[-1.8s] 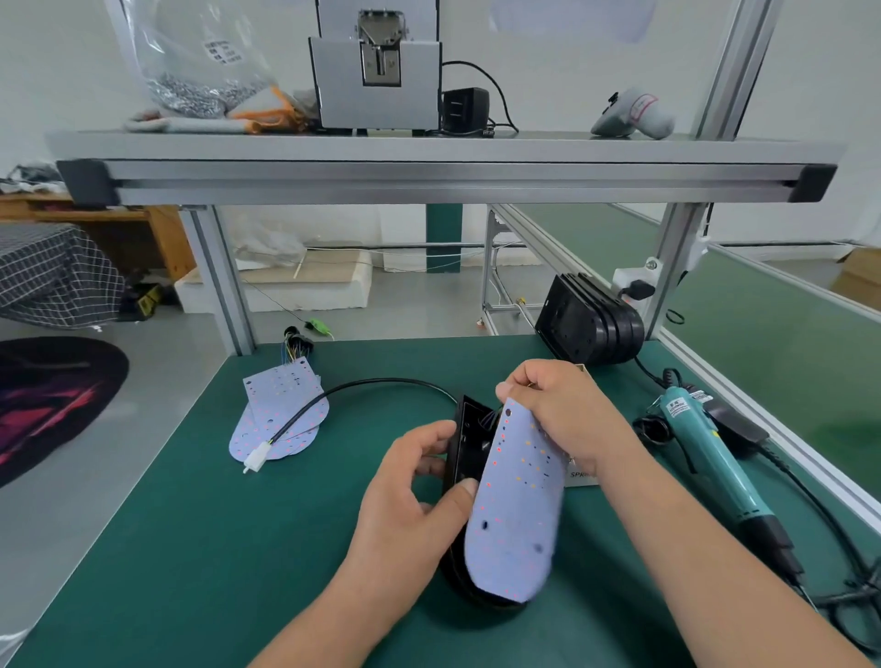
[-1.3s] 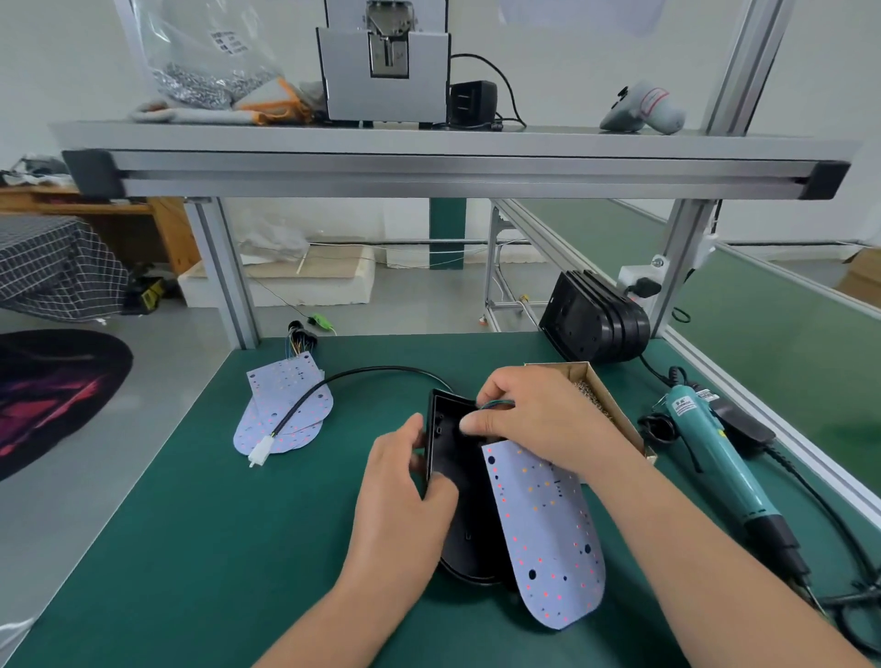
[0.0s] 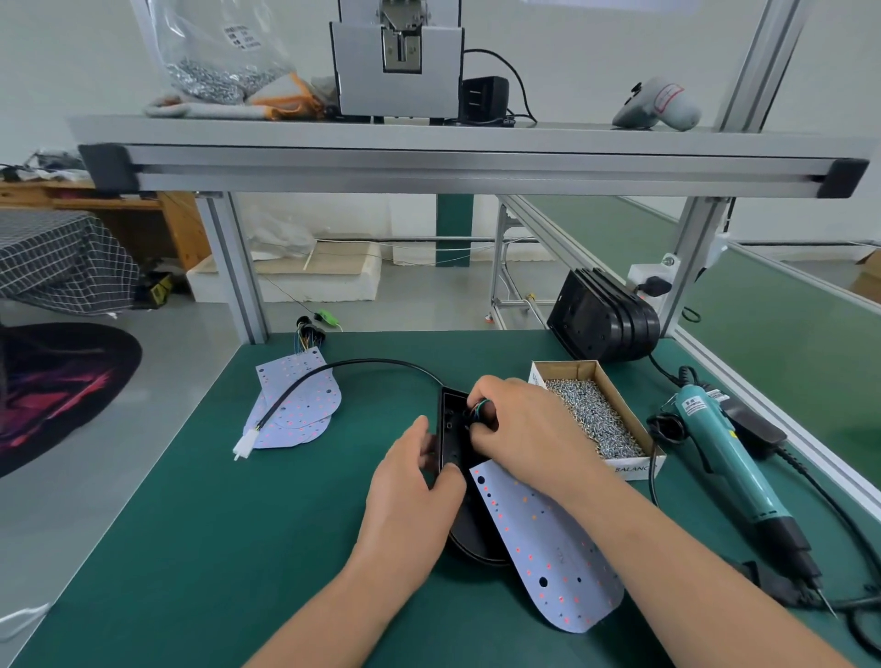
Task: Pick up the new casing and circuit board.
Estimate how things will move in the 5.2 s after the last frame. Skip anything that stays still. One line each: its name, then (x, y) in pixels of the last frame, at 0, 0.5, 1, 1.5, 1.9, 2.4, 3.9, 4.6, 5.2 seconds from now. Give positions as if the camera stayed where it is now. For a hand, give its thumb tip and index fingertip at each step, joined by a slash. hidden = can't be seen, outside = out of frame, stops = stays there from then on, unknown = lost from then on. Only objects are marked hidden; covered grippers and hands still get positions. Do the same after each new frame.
black plastic casing: (468, 482) (466, 480) (471, 476) (477, 475) (475, 470) (481, 477) (472, 471) (481, 473) (468, 438)
white LED circuit board: (548, 544) (547, 547) (557, 548) (560, 546) (557, 544) (562, 536) (560, 539) (569, 549) (521, 441)
black cable with white connector: (344, 362) (339, 362) (337, 360) (320, 363) (314, 366) (316, 369) (431, 346) (434, 344) (396, 358)
left hand: (453, 462)/(424, 412) (451, 463)/(424, 410) (459, 465)/(456, 411) (459, 467)/(470, 429) (453, 465)/(462, 440) (437, 425)/(443, 397) (448, 454)/(427, 471) (456, 461)/(451, 470) (439, 420)/(459, 420)
right hand: (473, 422)/(469, 404) (469, 427)/(462, 421) (471, 420)/(473, 418) (479, 422)/(483, 425) (488, 421)/(485, 421) (486, 424)/(477, 411) (477, 410)/(487, 400) (515, 365)/(500, 394) (523, 377)/(554, 404)

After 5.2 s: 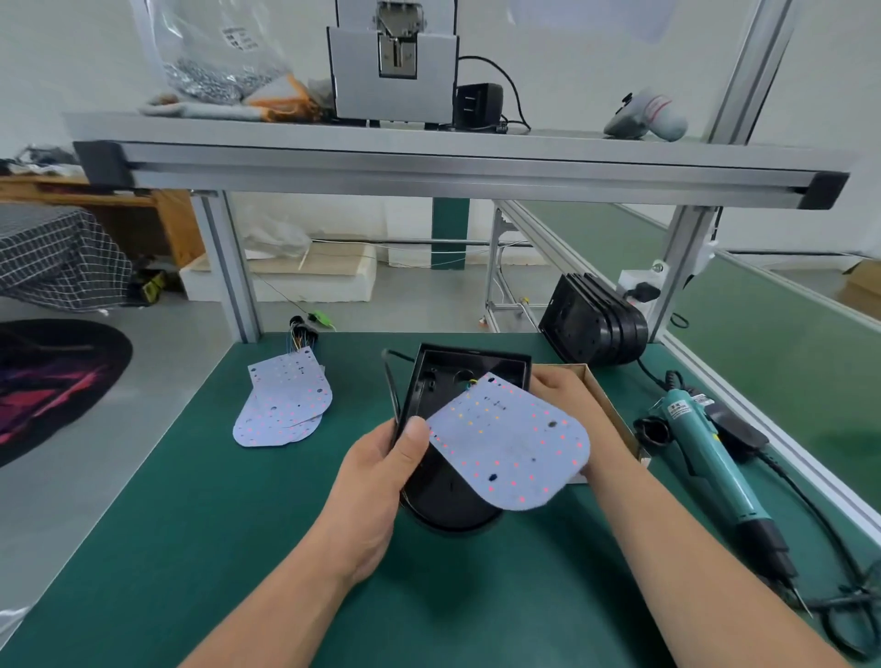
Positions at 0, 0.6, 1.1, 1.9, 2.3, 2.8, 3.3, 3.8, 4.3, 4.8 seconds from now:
black plastic casing: (457, 438) (432, 419) (440, 428) (447, 434) (453, 439) (445, 471) (450, 470) (462, 485) (430, 451) (424, 448)
white LED circuit board: (509, 442) (467, 456) (446, 428) (448, 436) (455, 440) (445, 471) (452, 470) (462, 485) (431, 453) (427, 450)
black cable with white connector: (387, 358) (350, 348) (342, 348) (348, 348) (350, 351) (357, 348) (369, 355) (391, 351) (340, 364) (347, 378)
left hand: (428, 419)/(448, 421) (412, 415)/(416, 414) (430, 432)/(419, 422) (426, 431)/(423, 418) (435, 438)/(430, 422) (435, 438)/(432, 421) (439, 441)/(441, 422) (444, 447)/(443, 432) (409, 429)/(411, 420) (413, 427)/(432, 424)
right hand: (512, 379)/(542, 405) (496, 432)/(505, 436) (483, 419)/(494, 418) (477, 415)/(482, 408) (473, 418)/(480, 403) (470, 413)/(473, 404) (490, 415)/(463, 388) (490, 443)/(505, 445) (451, 473)/(447, 429) (505, 377)/(460, 406)

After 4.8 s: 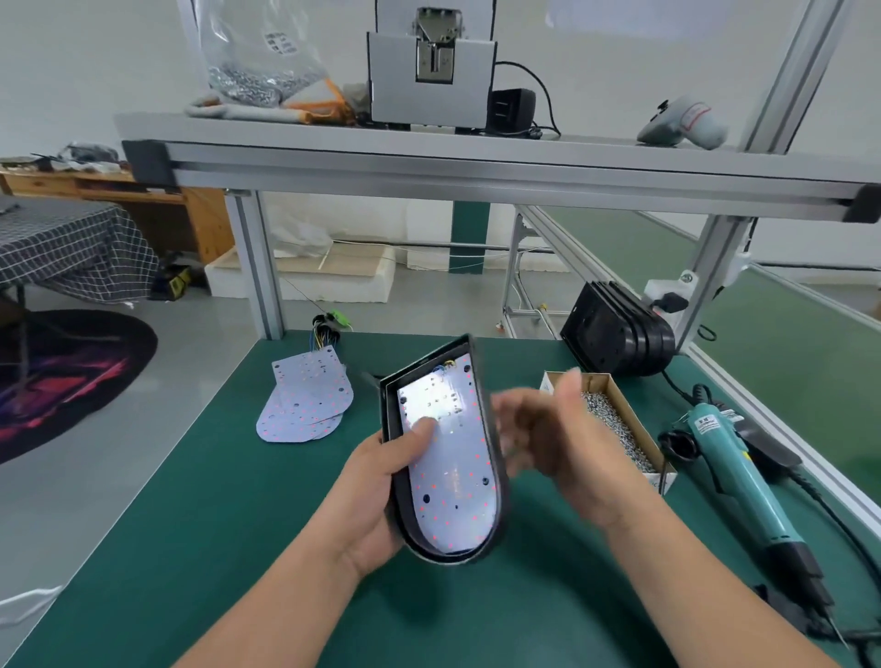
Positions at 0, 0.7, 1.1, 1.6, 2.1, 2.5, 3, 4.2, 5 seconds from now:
black plastic casing: (446, 452) (439, 447) (445, 451) (450, 453) (452, 481) (462, 480) (462, 490) (511, 486) (514, 482)
white LED circuit board: (449, 455) (433, 449) (448, 452) (446, 455) (448, 480) (459, 479) (465, 490) (507, 495) (502, 494)
black cable with white connector: (372, 379) (480, 411) hidden hidden hidden hidden (417, 371) (397, 309) (418, 285)
left hand: (437, 430)/(454, 429) (422, 422)/(461, 437) (438, 428)/(460, 429) (450, 429)/(472, 435) (456, 450)/(477, 449) (467, 456)/(482, 447) (461, 458)/(476, 449) (501, 481)/(500, 429) (471, 489)/(495, 427)
right hand: (533, 384)/(484, 411) (480, 433)/(477, 451) (487, 430)/(494, 451) (484, 426)/(490, 448) (487, 415)/(489, 441) (497, 417)/(477, 422) (501, 428)/(490, 432) (508, 444)/(497, 438) (492, 423)/(504, 403)

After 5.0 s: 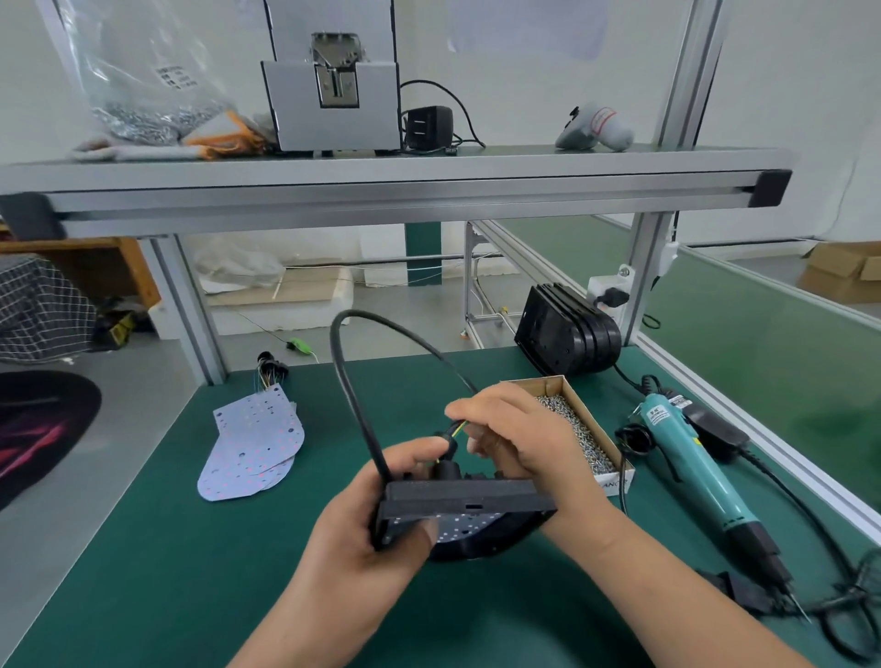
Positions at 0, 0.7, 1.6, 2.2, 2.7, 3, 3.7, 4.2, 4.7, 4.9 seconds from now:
black plastic casing: (465, 512) (471, 545) (476, 549) (478, 552) (466, 553) (451, 551) (421, 550) (423, 549) (412, 556) (408, 554)
white LED circuit board: (454, 528) hidden hidden (483, 566) (464, 563) (452, 556) (415, 546) (414, 547) (410, 543) (408, 541)
black cable with white connector: (344, 317) (265, 383) (283, 366) (269, 399) (249, 436) (264, 432) (278, 450) (285, 442) stops
left hand: (425, 526)/(439, 457) (469, 542)/(448, 431) (470, 563)/(458, 457) (469, 549)/(466, 477) (467, 540)/(440, 457) (452, 539)/(421, 495) (407, 489)/(440, 466) (411, 484)/(443, 461) (397, 494)/(430, 474) (395, 495)/(427, 474)
right hand: (441, 450)/(451, 427) (457, 439)/(435, 438) (489, 430)/(452, 428) (501, 435)/(457, 427) (477, 453)/(446, 440) (466, 473)/(432, 453) (427, 457)/(411, 451) (430, 455)/(416, 447) (432, 460)/(415, 456) (424, 464)/(411, 454)

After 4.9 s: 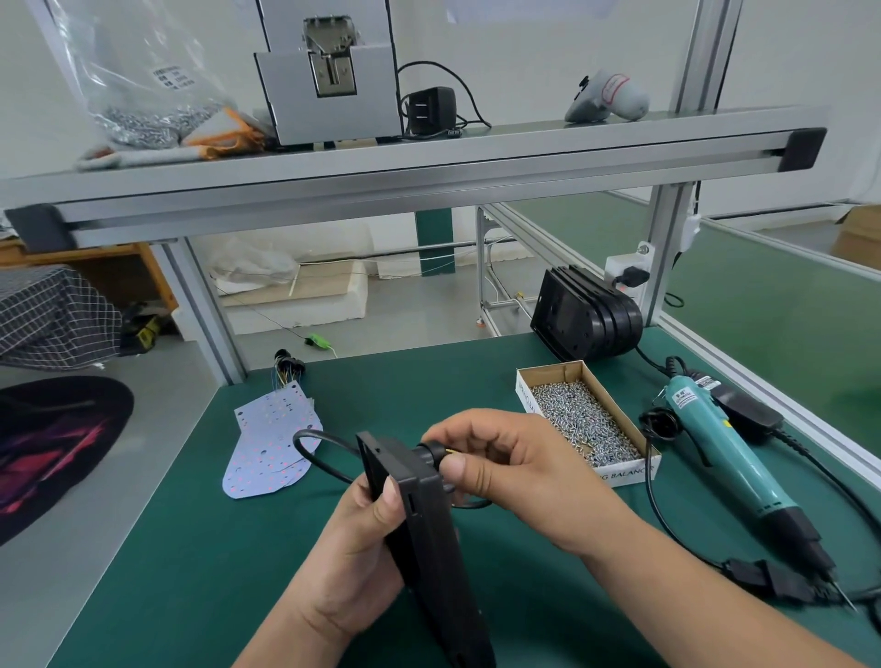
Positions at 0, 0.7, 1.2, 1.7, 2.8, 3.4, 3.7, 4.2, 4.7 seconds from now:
black plastic casing: (429, 548) (428, 534) (436, 517) (455, 542) (481, 544) (473, 570) (462, 571) stops
white LED circuit board: (429, 536) (422, 530) (445, 517) (458, 539) (478, 545) (472, 571) (467, 578) stops
black cable with white connector: (301, 435) (294, 442) (247, 451) (272, 425) (288, 406) (384, 370) (372, 361) (338, 380) (318, 401)
teal electric screwdriver: (743, 464) (743, 464) (743, 464) (743, 464) (743, 464) (743, 464) (743, 464) (738, 459) (745, 442)
left hand: (414, 490)/(445, 467) (426, 502)/(440, 467) (434, 478)/(429, 451) (449, 471)/(441, 455) (392, 434)/(451, 451) (397, 487)/(413, 449) (395, 473)/(413, 482) (379, 449)/(381, 439) (337, 442)/(350, 451)
right hand: (441, 458)/(427, 449) (441, 458)/(421, 442) (486, 422)/(444, 423) (460, 415)/(515, 457) (472, 424)/(481, 457) (470, 450)/(496, 471) (503, 400)/(537, 430) (704, 438)/(745, 436) (709, 435)/(726, 447)

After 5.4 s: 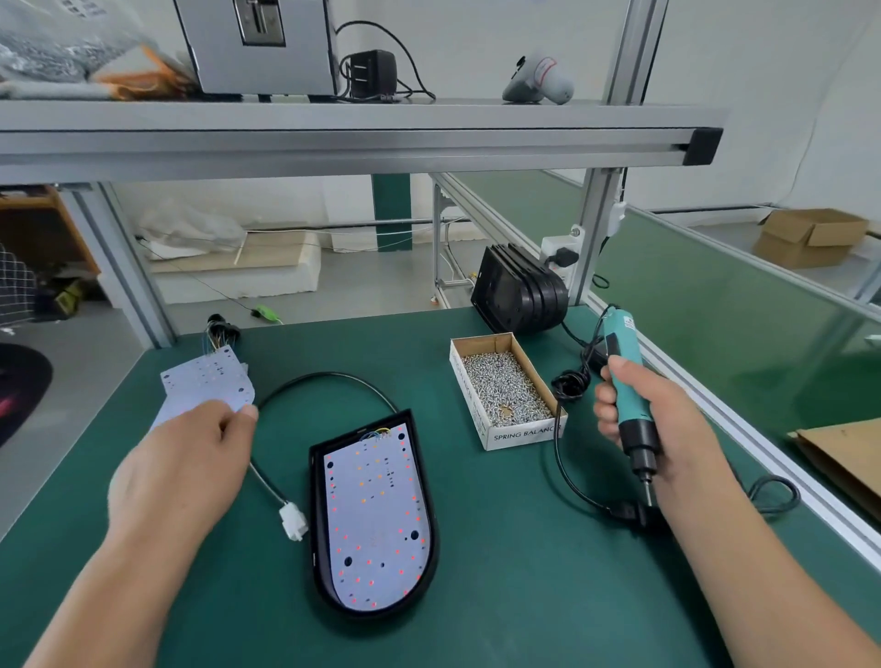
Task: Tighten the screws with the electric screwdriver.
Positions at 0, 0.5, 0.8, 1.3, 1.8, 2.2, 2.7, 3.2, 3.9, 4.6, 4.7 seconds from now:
teal electric screwdriver: (630, 387) (629, 382) (635, 382) (635, 381) (621, 364) (490, 331) (495, 363) stops
small silver screw: hidden hidden hidden hidden (381, 432) (388, 449) (397, 470) (384, 470) stops
left hand: (238, 406)/(221, 460) (484, 405)/(498, 416) (503, 406)/(508, 415) (493, 376)/(496, 388) (380, 436)/(387, 435) (366, 456)/(358, 462) (378, 475)/(394, 476) (381, 484)/(388, 470) stops
right hand: (605, 362)/(604, 374) (609, 348)/(606, 361) (615, 348)/(614, 359) (615, 347)/(613, 358) (610, 325)/(600, 338) (482, 292)/(478, 294) (484, 321)/(472, 322) (474, 326)/(477, 329) stops

